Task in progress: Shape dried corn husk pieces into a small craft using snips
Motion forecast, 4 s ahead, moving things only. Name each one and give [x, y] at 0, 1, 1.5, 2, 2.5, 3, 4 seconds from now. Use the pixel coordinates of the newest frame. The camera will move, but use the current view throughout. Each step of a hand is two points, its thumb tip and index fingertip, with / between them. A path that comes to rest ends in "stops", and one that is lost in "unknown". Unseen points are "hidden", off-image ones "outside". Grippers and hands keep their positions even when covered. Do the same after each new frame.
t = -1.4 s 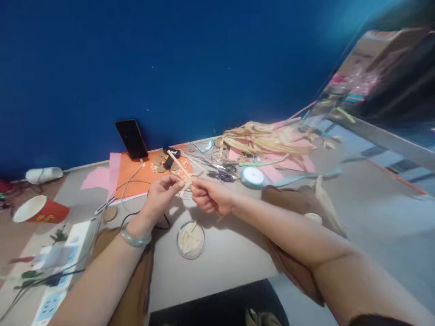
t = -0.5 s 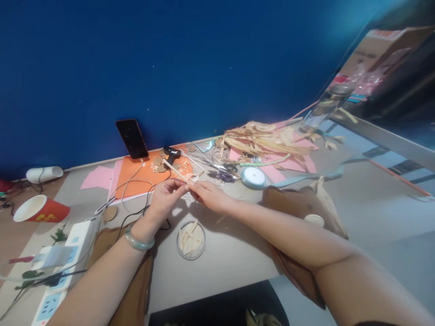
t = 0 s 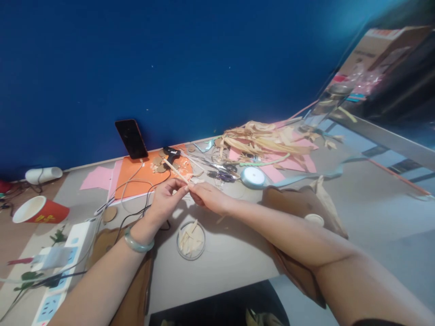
thin wooden stick: [192, 186] [203, 175] stops
left hand: [190, 186]/[186, 189] [189, 186]/[188, 179] [191, 187]/[187, 188] [192, 191]/[188, 191] [192, 193]/[186, 195] [191, 190]/[183, 185] [191, 189]/[186, 191]
right hand: [187, 181]/[199, 198] [189, 184]/[195, 186] [189, 185]/[194, 188] [190, 187]/[194, 189] [189, 191]/[192, 194] [190, 188]/[195, 189] [189, 187]/[195, 188]

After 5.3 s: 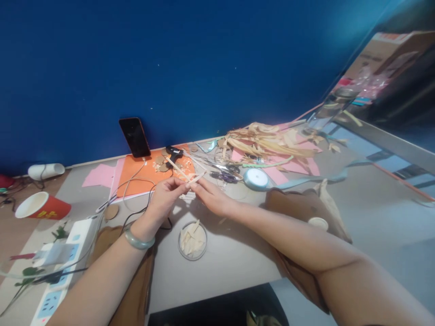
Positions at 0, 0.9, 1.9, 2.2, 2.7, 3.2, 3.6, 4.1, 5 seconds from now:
thin wooden stick: [194, 184] [211, 168] [207, 174] [194, 185] [206, 176] [197, 182] [194, 184] [204, 219] [210, 174]
small pale corn husk piece: [194, 180] [185, 177] [188, 177] [195, 182] [187, 178] [191, 182] [193, 181] [189, 180] [197, 182]
left hand: [192, 184]/[187, 188] [185, 181]/[180, 183] [185, 180]/[181, 182] [194, 185]/[188, 187] [186, 180]/[182, 183] [191, 183]/[187, 186] [193, 184]/[188, 186] [190, 185]/[184, 188] [196, 187]/[197, 190]
right hand: [191, 183]/[193, 191] [205, 167]/[215, 181] [201, 167]/[209, 181] [191, 182]/[199, 200] [201, 169]/[212, 185] [192, 176]/[201, 193] [190, 180]/[201, 198] [219, 229]/[224, 222] [197, 181]/[202, 182]

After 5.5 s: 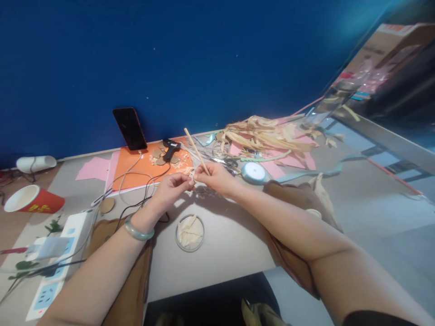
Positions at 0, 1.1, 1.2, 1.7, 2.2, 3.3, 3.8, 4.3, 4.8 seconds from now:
left hand: [197, 183]/[193, 184] [194, 182]/[192, 184] [194, 182]/[191, 184] [194, 179]/[189, 183] [192, 180]/[188, 182] [194, 182]/[188, 183] [188, 174]/[189, 181] [193, 181]/[189, 184] [188, 177]/[185, 181]

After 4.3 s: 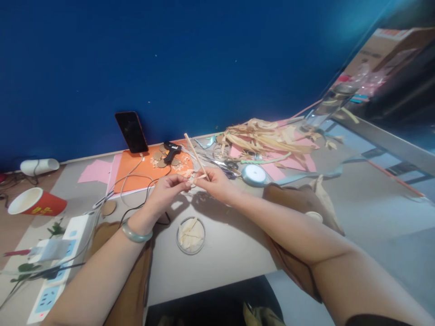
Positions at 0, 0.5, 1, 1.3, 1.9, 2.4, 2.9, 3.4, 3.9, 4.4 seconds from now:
thin wooden stick: [204, 171] [203, 172] [192, 181] [193, 181] [201, 176] [192, 180] [206, 166] [193, 179] [207, 162] [192, 179]
small pale corn husk piece: [193, 178] [194, 175] [195, 177] [191, 180] [190, 176] [195, 176] [183, 168] [193, 175] [183, 168] [192, 175]
left hand: [194, 183]/[189, 186] [189, 180]/[186, 184] [192, 180]/[188, 184] [193, 181]/[187, 185] [186, 178]/[183, 180] [191, 179]/[188, 184] [181, 174]/[178, 177] [191, 179]/[187, 183] [180, 172]/[178, 175] [191, 178]/[187, 182]
right hand: [192, 181]/[195, 184] [190, 179]/[195, 181] [191, 178]/[197, 194] [190, 181]/[201, 189] [200, 168]/[211, 182] [190, 177]/[197, 194] [201, 167]/[212, 178] [191, 176]/[199, 194] [204, 159]/[213, 175] [190, 173]/[202, 190]

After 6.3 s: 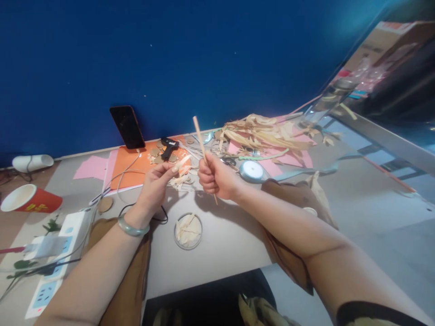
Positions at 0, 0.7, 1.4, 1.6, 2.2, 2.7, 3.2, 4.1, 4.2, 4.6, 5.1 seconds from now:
thin wooden stick: [205, 158] [206, 154] [202, 160] [188, 173] [188, 172] [189, 174] [184, 187] [210, 201] stops
small pale corn husk piece: [182, 162] [179, 160] [187, 165] [193, 170] [191, 170] [186, 177] [172, 161] [173, 162] [174, 162] [174, 163] [178, 165]
bunch of long dried corn husk strips: [256, 132] [256, 132] [256, 132] [256, 132] [256, 132] [256, 132] [256, 132] [252, 131] [250, 128] stops
left hand: [178, 168]/[177, 172] [177, 167]/[176, 171] [182, 170]/[180, 173] [187, 176]/[184, 178] [186, 174]/[184, 177] [185, 175]/[182, 177] [170, 164]/[168, 169] [173, 166]/[170, 169] [173, 166]/[170, 169] [173, 166]/[170, 170] [176, 168]/[173, 172]
right hand: [201, 151]/[208, 172] [201, 152]/[208, 171] [198, 154]/[206, 173] [183, 174]/[195, 190] [182, 173]/[195, 189] [182, 175]/[193, 189] [186, 191]/[197, 197] [241, 142]/[249, 141] [244, 137]/[250, 135] [249, 130]/[253, 116] [250, 147]/[255, 147]

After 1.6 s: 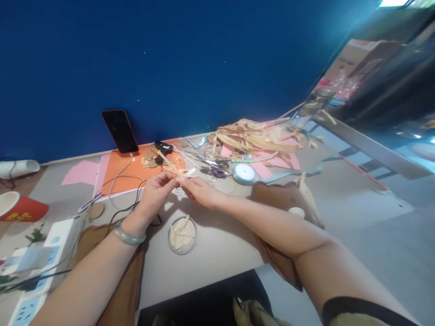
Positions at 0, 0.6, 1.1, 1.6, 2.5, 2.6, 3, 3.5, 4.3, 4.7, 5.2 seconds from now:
thin wooden stick: [182, 177] [182, 176] [182, 177] [178, 190] [204, 204] stops
small pale corn husk piece: [187, 174] [185, 173] [180, 181] [165, 165] [167, 166] stops
bunch of long dried corn husk strips: [247, 137] [247, 137] [247, 137] [247, 137] [243, 136] [242, 132] stops
left hand: [181, 179]/[178, 181] [180, 177]/[178, 180] [179, 179]/[176, 181] [164, 168]/[162, 173] [167, 169]/[164, 172] stops
right hand: [177, 178]/[189, 194] [176, 177]/[189, 193] [176, 179]/[187, 192] [179, 195]/[191, 201] [233, 146]/[241, 144] [236, 141]/[242, 139] [240, 134]/[245, 121] [242, 150]/[247, 151] [242, 153]/[249, 151] [248, 148]/[253, 149] [241, 156]/[244, 148]

